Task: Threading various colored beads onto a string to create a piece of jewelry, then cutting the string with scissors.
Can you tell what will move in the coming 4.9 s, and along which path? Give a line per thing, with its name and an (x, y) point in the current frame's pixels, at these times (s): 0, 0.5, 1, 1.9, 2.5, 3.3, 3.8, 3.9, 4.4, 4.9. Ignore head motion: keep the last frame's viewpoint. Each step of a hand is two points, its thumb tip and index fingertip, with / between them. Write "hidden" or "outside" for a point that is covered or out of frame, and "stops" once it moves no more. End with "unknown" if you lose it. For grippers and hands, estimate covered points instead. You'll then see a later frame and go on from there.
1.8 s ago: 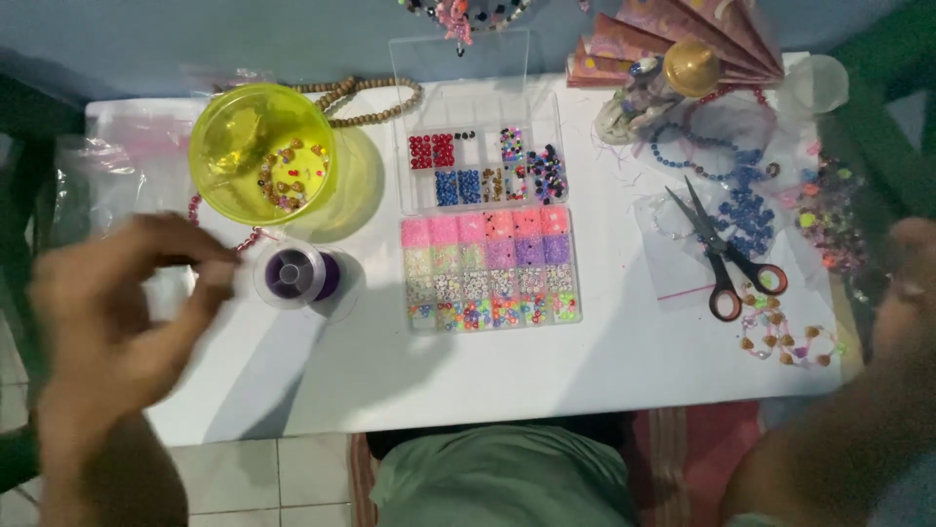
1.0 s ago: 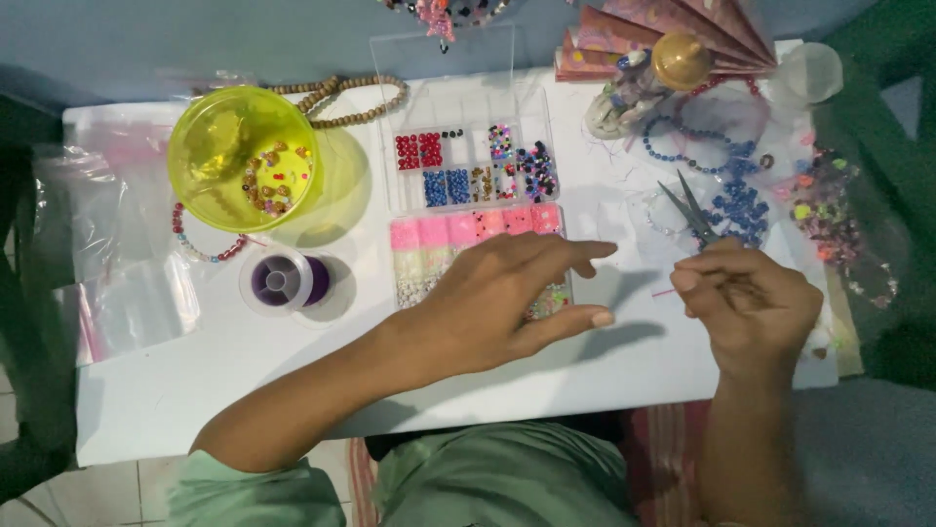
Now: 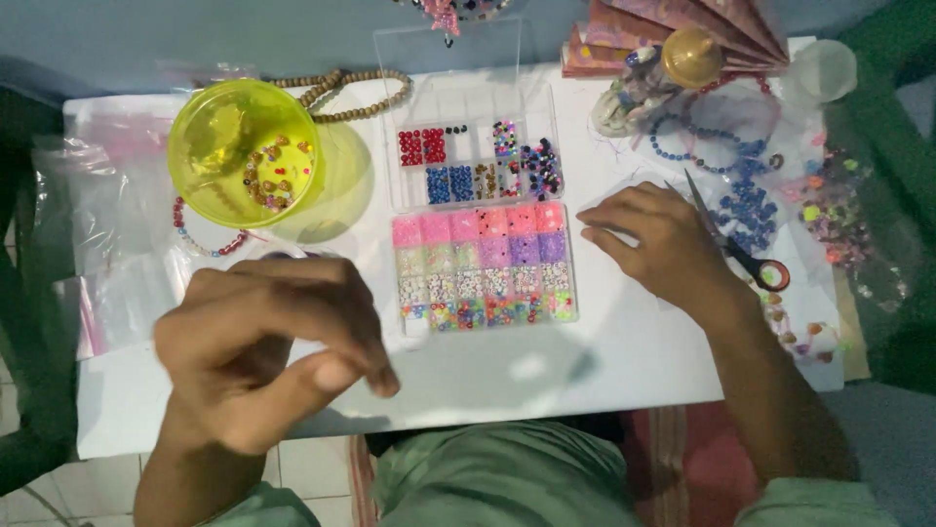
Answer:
thin purple beading string: (490, 300) (535, 248) (553, 232) (534, 199) (541, 214) (538, 210) (546, 205) (546, 207) (549, 213) (541, 212)
left hand: (359, 358)/(378, 354) (482, 277)/(484, 280) (514, 248)/(517, 250) (539, 209)/(539, 201) (531, 215)/(536, 207) (525, 208)/(525, 201) (522, 201)/(521, 191) (526, 203)/(525, 194) (523, 210)/(536, 205) (523, 209)/(532, 203)
right hand: (586, 230)/(584, 219) (569, 230)/(570, 225) (584, 220)/(586, 221) (548, 197)/(541, 189) (559, 218)/(546, 214) (547, 224)/(547, 212) (568, 210)/(564, 205) (566, 215)/(567, 209) (556, 219)/(562, 210) (540, 217)/(549, 219)

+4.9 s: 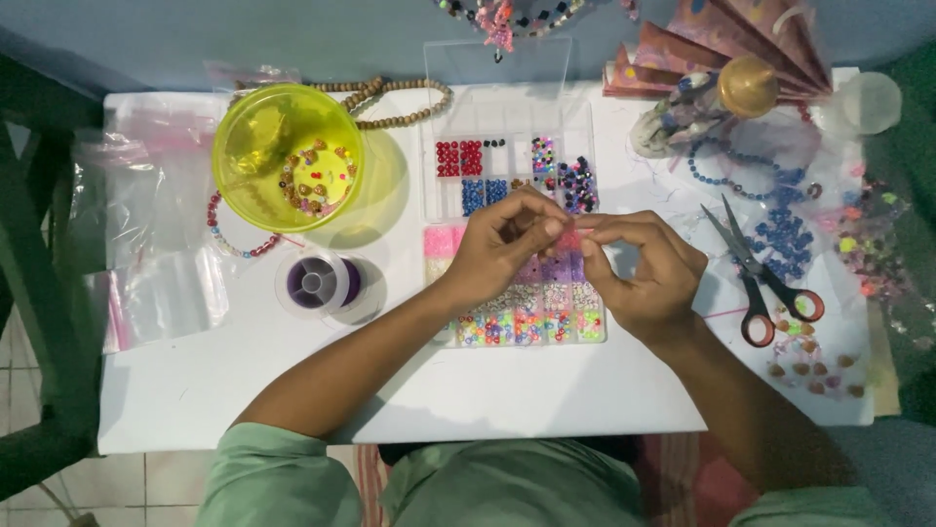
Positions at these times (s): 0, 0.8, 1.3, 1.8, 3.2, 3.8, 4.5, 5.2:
thin purple beading string: (578, 228) (577, 232) (576, 232) (577, 232) (575, 234) (578, 239) (400, 177) (608, 240)
left hand: (558, 225)/(567, 219) (560, 228)/(568, 222) (561, 229)/(568, 222) (562, 229)/(569, 223) (566, 239)/(573, 235) (573, 240)/(571, 243) outside/(4, 170) (469, 246)/(477, 241)
right hand: (579, 234)/(588, 236) (583, 238)/(593, 242) (581, 239)/(592, 240) (581, 241)/(593, 244) (577, 236)/(583, 230) (582, 240)/(581, 236) (760, 177)/(759, 185) (646, 236)/(656, 229)

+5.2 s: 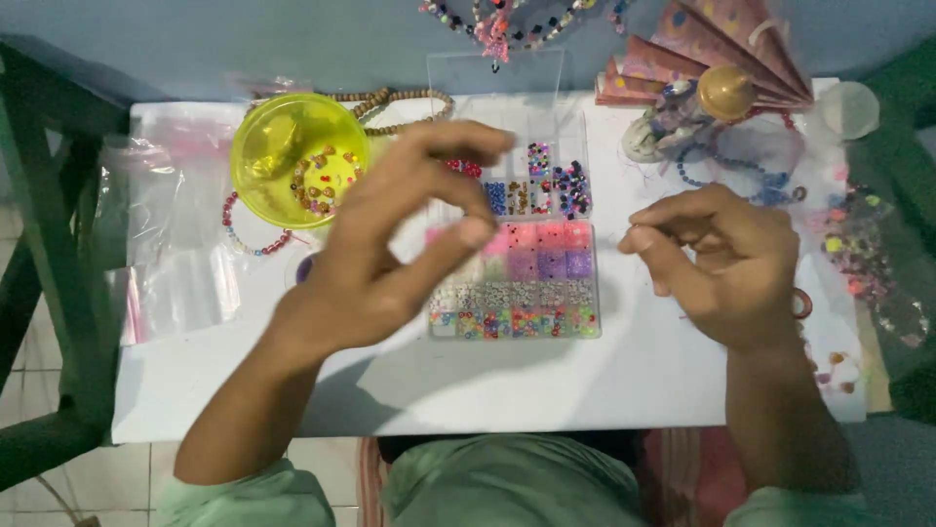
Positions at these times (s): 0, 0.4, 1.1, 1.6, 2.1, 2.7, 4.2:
thin purple beading string: (600, 234) (591, 249) (406, 192) (398, 205) (407, 242) (576, 347) (626, 196)
left hand: (465, 227)/(473, 225) (562, 258)/(558, 270) outside/(14, 213) (80, 163)/(77, 155) (116, 237)/(133, 224) (577, 319)/(571, 338) (534, 199)/(546, 198)
right hand: (635, 229)/(644, 222) (605, 246)/(613, 243) (697, 237)/(697, 231) (679, 247)/(680, 242) (674, 245)/(668, 242) (591, 355)/(544, 281) (643, 190)/(641, 188)

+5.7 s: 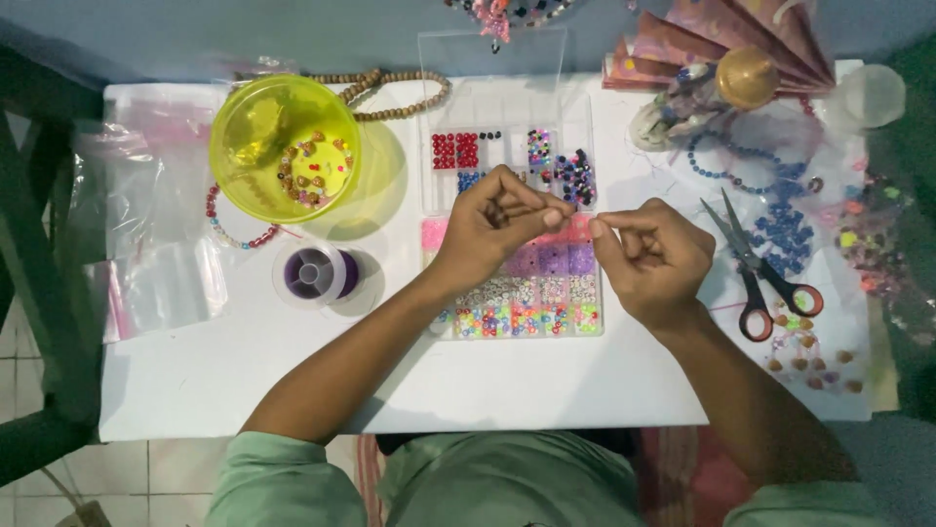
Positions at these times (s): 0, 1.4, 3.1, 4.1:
thin purple beading string: (584, 215) (570, 230) (393, 177) (585, 244)
left hand: (558, 218)/(546, 203) (557, 226)/(549, 206) (17, 140)/(38, 191) (575, 252)/(560, 252)
right hand: (597, 219)/(604, 216) (575, 232)/(579, 226) (710, 192)/(723, 181) (588, 232)/(600, 229)

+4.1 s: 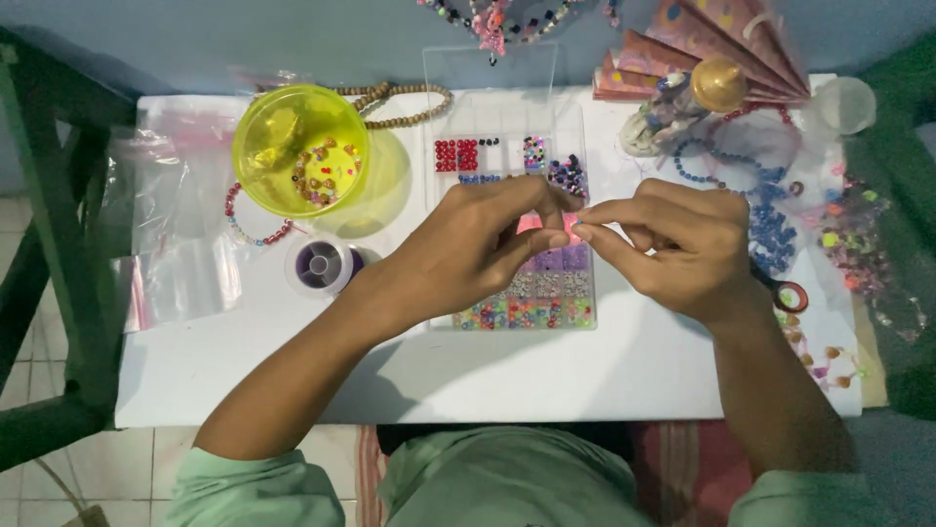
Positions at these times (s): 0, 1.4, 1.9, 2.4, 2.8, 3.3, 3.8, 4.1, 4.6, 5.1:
thin purple beading string: (572, 231) (378, 183) (381, 200) (395, 254) (532, 269) (585, 284) (587, 295) (569, 261) (575, 241) (569, 240)
right hand: (576, 223)/(587, 219) (669, 207)/(680, 209) (671, 228)/(683, 226) (647, 232)/(648, 232) (680, 232)/(671, 235) (702, 193)/(696, 164) (596, 307)/(568, 273) (577, 268)/(575, 257) (585, 241)/(585, 239) (580, 241)/(580, 238)

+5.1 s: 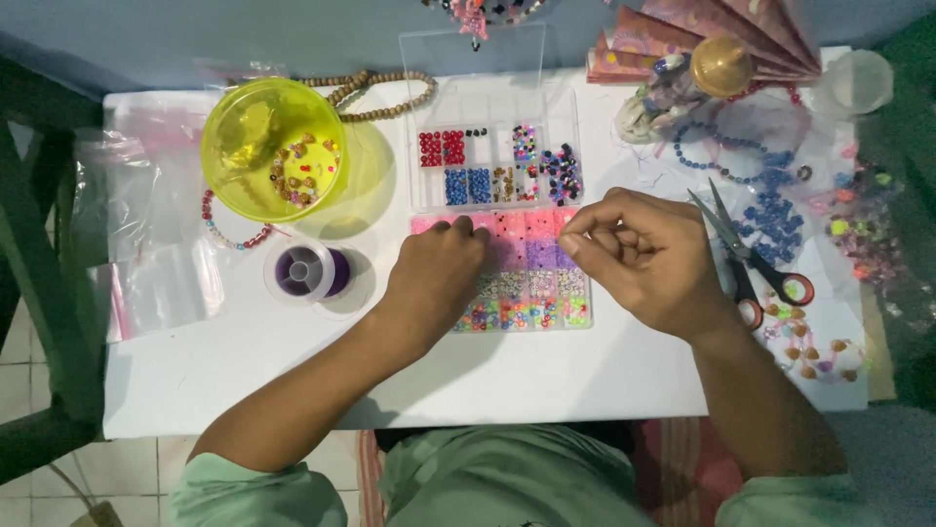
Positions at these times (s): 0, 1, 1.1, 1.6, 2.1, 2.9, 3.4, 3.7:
thin purple beading string: (559, 237) (558, 210) (556, 206) (538, 215) stops
left hand: (455, 264)/(471, 248) (532, 219)/(540, 215) (534, 203)/(542, 199) (523, 200)/(534, 197) stops
right hand: (570, 238)/(570, 235) (579, 214)/(575, 209) (572, 210)/(575, 205) (547, 216)/(551, 209) stops

